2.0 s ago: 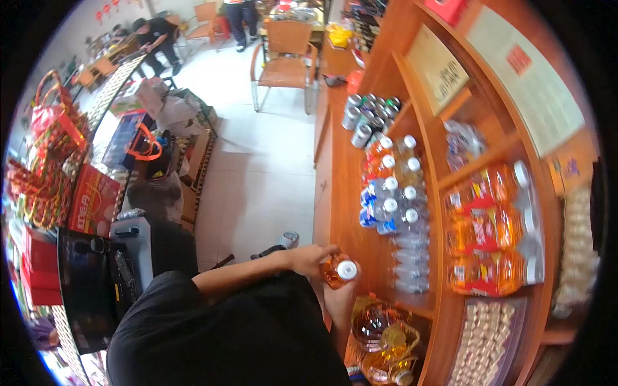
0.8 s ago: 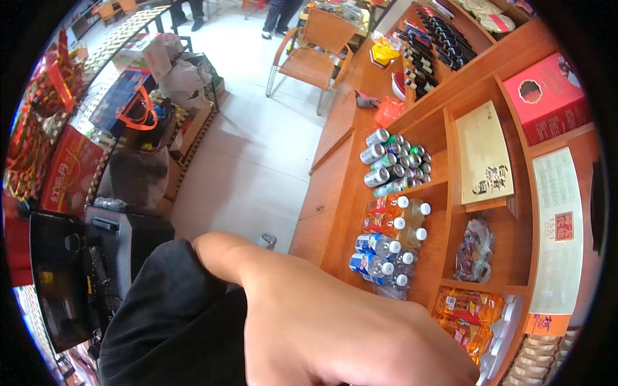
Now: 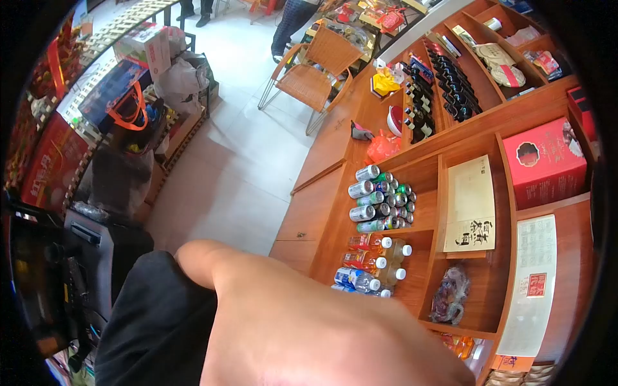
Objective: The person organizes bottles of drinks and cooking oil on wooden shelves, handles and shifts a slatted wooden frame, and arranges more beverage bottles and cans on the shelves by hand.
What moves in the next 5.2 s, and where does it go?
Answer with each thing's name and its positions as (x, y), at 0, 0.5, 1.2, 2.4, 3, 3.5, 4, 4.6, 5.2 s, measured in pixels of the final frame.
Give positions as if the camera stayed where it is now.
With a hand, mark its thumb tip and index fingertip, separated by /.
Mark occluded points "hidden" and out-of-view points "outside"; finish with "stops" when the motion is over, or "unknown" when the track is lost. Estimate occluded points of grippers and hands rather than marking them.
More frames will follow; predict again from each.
orange drink bottle with white cap: (339, 362) (343, 336) hidden hidden hidden hidden hidden hidden hidden
gray and pink cleaning cloth: (361, 132) (361, 132) (361, 132) (361, 132) (351, 119) (271, 65) (226, 16) outside outside
left hand: outside (377, 257)/(383, 255) (383, 198)/(380, 200) (202, 93)/(201, 97) (263, 60)/(263, 68) (257, 64)/(253, 70) (185, 20)/(187, 22) (153, 2)/outside outside
right hand: (349, 306)/(357, 305) (327, 278)/(331, 271) (320, 245)/(321, 244) (349, 151)/(354, 148) (347, 120)/(351, 123) (283, 59)/(285, 61) (234, 9)/(235, 12) outside outside

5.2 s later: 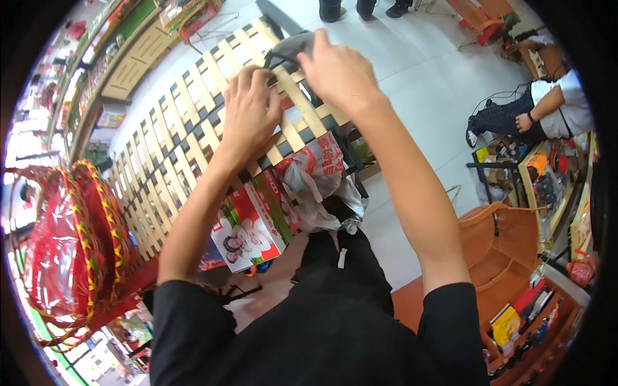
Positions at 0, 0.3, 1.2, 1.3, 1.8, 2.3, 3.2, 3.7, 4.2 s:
gray and pink cleaning cloth: (293, 51) (300, 49) (318, 46) (319, 46) (330, 47) (326, 32) (305, 7) hidden hidden
left hand: (275, 90)/(271, 74) (277, 97)/(275, 79) (293, 133)/(295, 121) (293, 132)/(295, 118) (295, 130)/(296, 111) (295, 133)/(296, 113) (297, 128)/(296, 120) (304, 136)/(304, 122) (302, 139)/(301, 124)
right hand: (303, 56)/(324, 46) (303, 57)/(331, 51) (303, 58)/(331, 51) (304, 57)/(331, 49) (307, 38)/(330, 38) (295, 6)/(319, 5) (264, 6)/(270, 8) (264, 17)/(270, 16) (265, 26)/(271, 26)

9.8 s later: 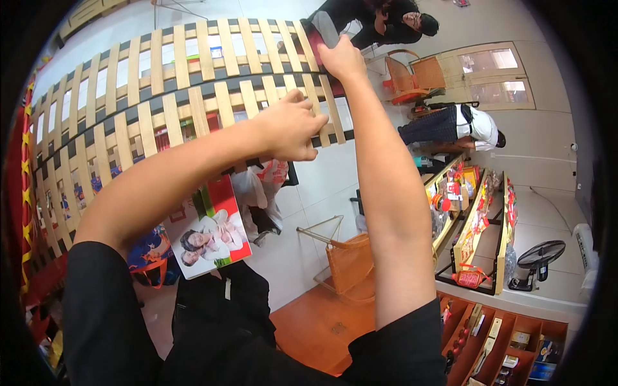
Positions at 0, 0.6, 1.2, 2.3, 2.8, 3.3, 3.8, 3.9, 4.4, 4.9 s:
gray and pink cleaning cloth: (323, 33) (335, 58) (342, 86) (342, 89) (345, 83) (346, 85) (343, 88) (344, 87) (341, 79) (333, 59)
right hand: (320, 45)/(341, 42) (329, 73)/(351, 72) (341, 108)/(357, 98) (344, 109)/(354, 104) (348, 114)/(354, 108) (348, 111)/(354, 108) (345, 109)/(358, 103) (342, 110)/(361, 101) (336, 102)/(359, 93) (327, 76)/(353, 64)

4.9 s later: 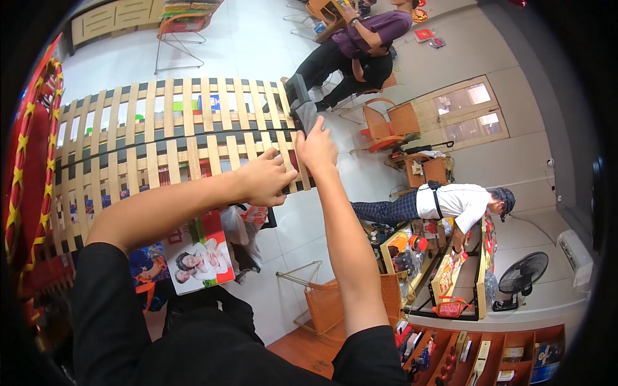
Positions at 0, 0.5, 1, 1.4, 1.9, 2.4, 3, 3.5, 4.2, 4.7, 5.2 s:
gray and pink cleaning cloth: (306, 118) (301, 100) (300, 91) (297, 87) (297, 87) (297, 87) (298, 94) (297, 109) (312, 129) (295, 108) (275, 100)
left hand: (280, 197)/(282, 178) (280, 195)/(282, 176) (280, 194)/(284, 176) (280, 194)/(284, 175) (282, 193)/(284, 176) (281, 194)/(284, 177) (282, 192)/(283, 178) (281, 193)/(285, 177) (284, 198)/(290, 180) (272, 191)/(275, 168) (269, 195)/(269, 168)
right hand: (300, 132)/(322, 121) (297, 112)/(313, 110) (299, 104)/(308, 103) (297, 100)/(303, 97) (297, 100)/(304, 95) (296, 100)/(303, 97) (298, 102)/(301, 98) (298, 109)/(301, 103) (312, 106)/(314, 109) (304, 86)/(305, 88) (284, 80)/(284, 81)

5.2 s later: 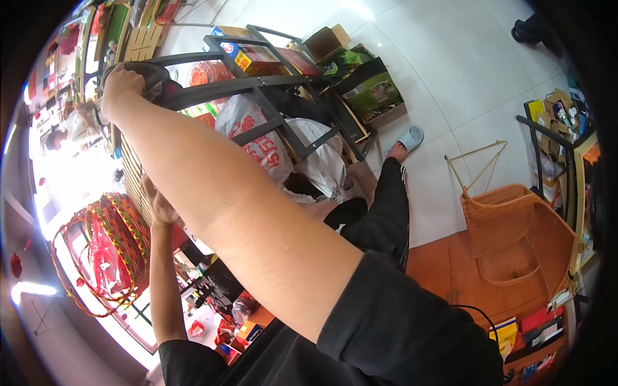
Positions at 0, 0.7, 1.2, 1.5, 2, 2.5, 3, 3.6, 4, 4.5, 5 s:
gray and pink cleaning cloth: (148, 79) (124, 80) (121, 77) (121, 77) (120, 77) hidden hidden (131, 70) (132, 68) (130, 71) (110, 86)
left hand: (187, 193)/(170, 171) (187, 196)/(171, 174) (186, 197)/(171, 171) (186, 196)/(172, 173) (186, 195)/(171, 172) (185, 193)/(170, 178) (179, 199)/(169, 184) (177, 206)/(165, 185) (176, 207)/(165, 189) (178, 205)/(166, 188) (179, 200)/(165, 188)
right hand: (112, 98)/(124, 75) (116, 103)/(134, 80) (113, 104)/(135, 84) (112, 104)/(136, 83) (116, 100)/(134, 85) (100, 115)/(123, 91) (111, 108)/(123, 84) (120, 80)/(132, 51) (121, 80)/(133, 49) (120, 85)/(134, 53) (111, 99)/(127, 70)

